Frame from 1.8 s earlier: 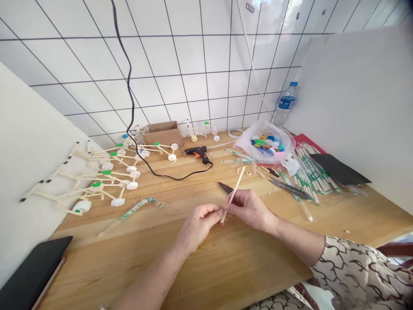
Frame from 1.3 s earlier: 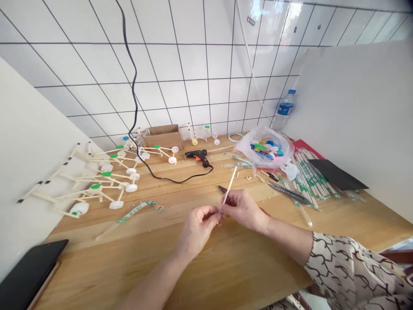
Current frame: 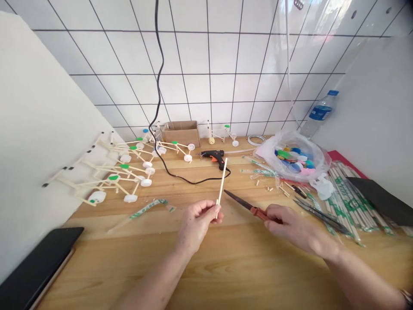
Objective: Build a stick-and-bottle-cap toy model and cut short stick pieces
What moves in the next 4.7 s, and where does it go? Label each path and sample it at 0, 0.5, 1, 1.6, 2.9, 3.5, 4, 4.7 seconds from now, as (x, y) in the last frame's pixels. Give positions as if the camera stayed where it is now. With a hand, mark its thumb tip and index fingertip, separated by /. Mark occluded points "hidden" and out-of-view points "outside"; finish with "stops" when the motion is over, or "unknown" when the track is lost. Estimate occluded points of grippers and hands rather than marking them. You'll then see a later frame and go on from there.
red-handled pliers: (256, 211) (256, 213) (250, 223) (244, 232) stops
wooden stick: (221, 187) (217, 185) (231, 195) (239, 204) (239, 201) stops
short wooden stick piece: (217, 208) (212, 206) (223, 215) (228, 222) (228, 218) stops
left hand: (222, 207)/(222, 212) (219, 205)/(218, 208) (228, 214)/(226, 223) (233, 223)/(231, 231) (232, 220)/(228, 231) (232, 219)/(229, 228) stops
right hand: (266, 223)/(273, 233) (272, 228)/(261, 229) (266, 243)/(253, 235) (263, 252)/(250, 242) (259, 250)/(248, 241) (259, 252)/(251, 245) (262, 248)/(251, 240) (261, 249)/(251, 241)

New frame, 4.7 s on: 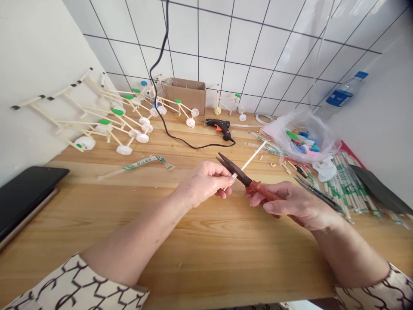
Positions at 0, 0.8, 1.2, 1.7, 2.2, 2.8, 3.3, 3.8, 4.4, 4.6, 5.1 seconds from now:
red-handled pliers: (252, 185) (254, 189) (251, 188) (249, 186) (254, 186) (253, 191) (257, 198) (255, 184) stops
wooden stick: (247, 163) (250, 165) (247, 165) (242, 163) (241, 164) (242, 168) (240, 147) stops
left hand: (237, 181)/(233, 187) (239, 182)/(234, 191) (238, 182)/(232, 190) (236, 181)/(231, 186) (237, 182)/(233, 186) (237, 186)/(231, 189) (236, 188)/(229, 190) (244, 184)/(237, 187) (239, 192)/(239, 196) (236, 196)/(235, 200) (230, 198)/(228, 204)
right hand: (264, 208)/(252, 203) (259, 214)/(257, 207) (269, 214)/(263, 205) (265, 211)/(262, 202) (265, 212)/(263, 204) (271, 219)/(262, 209) (272, 222)/(262, 212) (251, 198)/(257, 186) (238, 186)/(237, 191) (238, 191)/(236, 194) (235, 195)/(235, 199)

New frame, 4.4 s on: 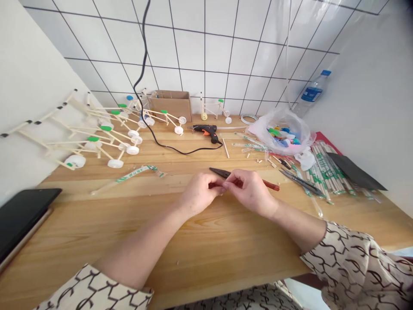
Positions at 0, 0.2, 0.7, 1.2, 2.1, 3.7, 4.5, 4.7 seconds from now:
short wooden stick piece: hidden hidden hidden (223, 192) (221, 194) (224, 184) (200, 172) (199, 171)
short wooden stick piece: hidden hidden hidden (224, 193) (222, 196) (225, 184) (201, 172) (200, 172)
left hand: (227, 189)/(228, 192) (225, 193)/(225, 197) (219, 195)/(219, 202) (222, 196)/(223, 200) (220, 194)/(223, 198) (224, 186)/(224, 191) (193, 174)/(197, 177) (193, 174)/(197, 176)
right hand: (226, 183)/(226, 189) (227, 188)/(226, 192) (224, 192)/(225, 196) (226, 195)/(224, 196) (225, 192)/(225, 197) (227, 180)/(229, 186) (223, 155)/(223, 153) (228, 156)/(230, 159)

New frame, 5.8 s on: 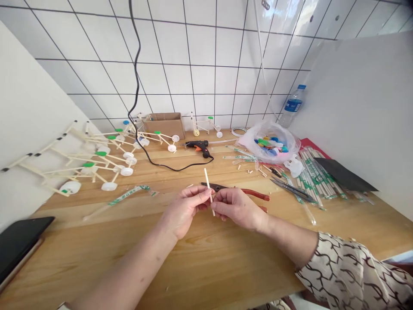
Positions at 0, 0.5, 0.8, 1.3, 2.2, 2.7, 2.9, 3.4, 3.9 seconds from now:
red-handled pliers: (232, 190) (232, 190) (232, 190) (232, 193) (223, 183) (217, 191) (217, 193) (222, 187) (219, 193)
wooden stick: (210, 191) (213, 203) (215, 205) (204, 188) (191, 174) (203, 181) (204, 182) stops
left hand: (215, 192)/(215, 195) (217, 198)/(219, 203) (221, 203)/(222, 207) (210, 191)/(209, 191) (196, 176)/(196, 180) (204, 184)/(203, 194) (206, 187)/(203, 197) (200, 180)/(206, 189) (207, 187)/(208, 193)
right hand: (211, 205)/(217, 212) (217, 192)/(221, 196) (217, 192)/(222, 198) (233, 201)/(239, 198) (235, 195)/(228, 202) (229, 209)/(218, 200) (228, 214)/(216, 203) (231, 207)/(229, 210) (229, 213)/(227, 216)

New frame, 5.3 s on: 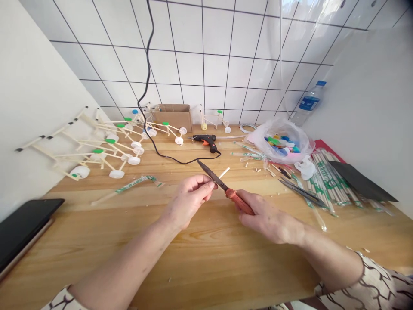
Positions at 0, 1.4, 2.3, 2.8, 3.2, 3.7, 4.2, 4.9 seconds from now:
red-handled pliers: (230, 193) (241, 193) (250, 185) stops
wooden stick: (217, 180) (218, 192) (201, 172) (204, 170) (190, 179) stops
short wooden stick piece: hidden (147, 165) (186, 170) (201, 167) (187, 174) stops
left hand: (217, 183)/(214, 191) (221, 194)/(218, 202) (196, 169)/(189, 178) (206, 171)/(200, 176) (195, 178)/(186, 184) (194, 178)/(188, 184) (196, 181)/(190, 183) (197, 184)/(191, 185)
right hand: (245, 218)/(243, 211) (244, 214)/(256, 215) (237, 198)/(240, 195) (229, 214)/(229, 216) stops

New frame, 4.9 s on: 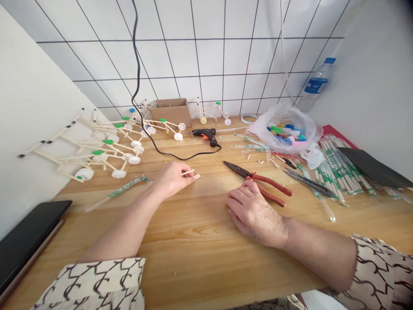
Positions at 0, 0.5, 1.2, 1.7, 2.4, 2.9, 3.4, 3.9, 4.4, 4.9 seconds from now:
short wooden stick piece: (188, 172) (186, 171) (184, 172) (185, 172) (205, 169) (217, 169) (246, 194) (246, 199) (246, 201) (246, 204)
left hand: (198, 179)/(192, 180) (196, 174)/(188, 182) (194, 173)/(185, 182) (196, 173)/(187, 182) (209, 170)/(207, 173) (219, 171)/(215, 174) (244, 194)/(240, 197) (242, 198)/(238, 203) (242, 199)/(238, 204) (243, 202)/(239, 206)
right hand: (234, 209)/(232, 212) (235, 209)/(232, 211) (235, 209)/(232, 210) (236, 207)/(235, 210) (256, 188)/(258, 184) (262, 184)/(260, 182) (244, 194)/(242, 188) (247, 187)/(251, 196) (294, 160)/(291, 162) (290, 161)/(287, 162)

